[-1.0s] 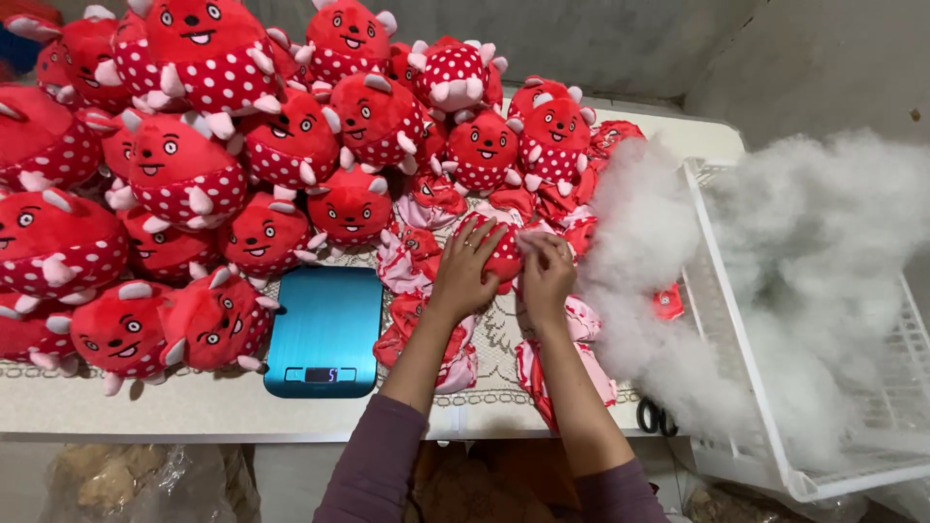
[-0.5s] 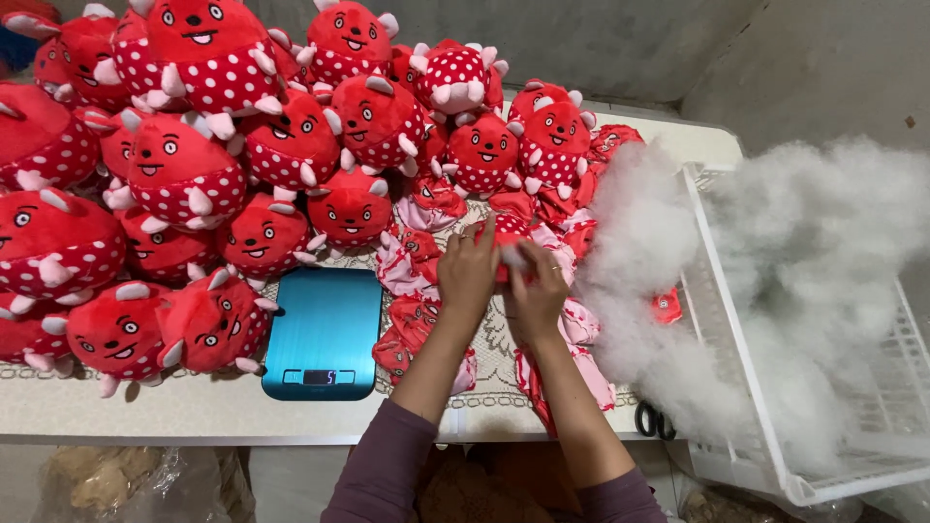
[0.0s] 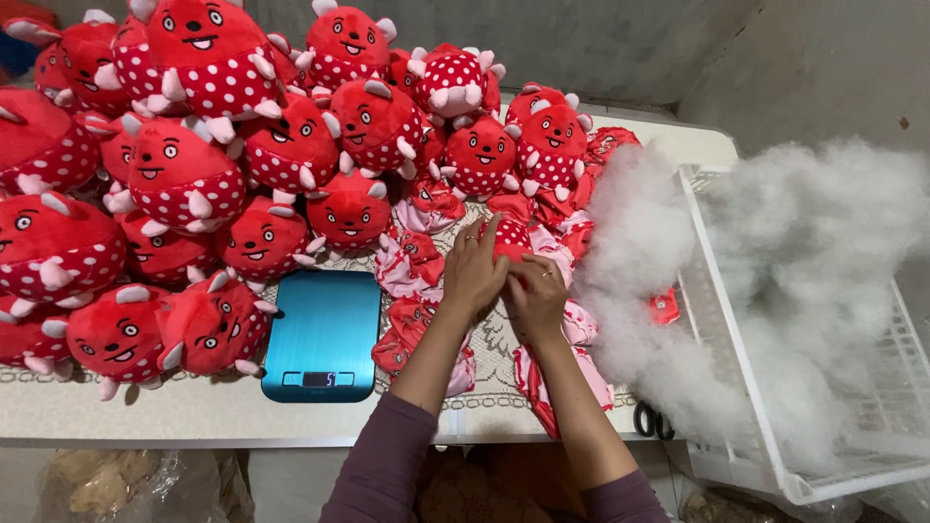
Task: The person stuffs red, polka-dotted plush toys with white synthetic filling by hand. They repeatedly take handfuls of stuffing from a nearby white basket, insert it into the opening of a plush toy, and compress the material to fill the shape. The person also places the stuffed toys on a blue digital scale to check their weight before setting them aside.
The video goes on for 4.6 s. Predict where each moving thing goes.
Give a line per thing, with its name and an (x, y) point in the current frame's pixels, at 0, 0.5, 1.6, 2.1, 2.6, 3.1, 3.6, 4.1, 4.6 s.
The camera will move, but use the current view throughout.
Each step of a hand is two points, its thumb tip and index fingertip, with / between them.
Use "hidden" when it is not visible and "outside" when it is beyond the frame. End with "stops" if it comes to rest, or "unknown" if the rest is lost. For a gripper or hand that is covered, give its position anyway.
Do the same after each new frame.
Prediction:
left hand: (502, 259)/(497, 213) (496, 253)/(499, 221) (494, 260)/(490, 218) (498, 261)/(492, 219) (490, 266)/(489, 218) (486, 258)/(482, 211) (463, 263)/(478, 228) (482, 264)/(490, 228) (475, 258)/(493, 245)
right hand: (507, 274)/(506, 269) (505, 246)/(502, 216) (511, 252)/(500, 213) (509, 257)/(506, 227) (502, 273)/(498, 226) (499, 253)/(502, 237) (494, 250)/(514, 230) (502, 249)/(506, 250) (498, 250)/(510, 230)

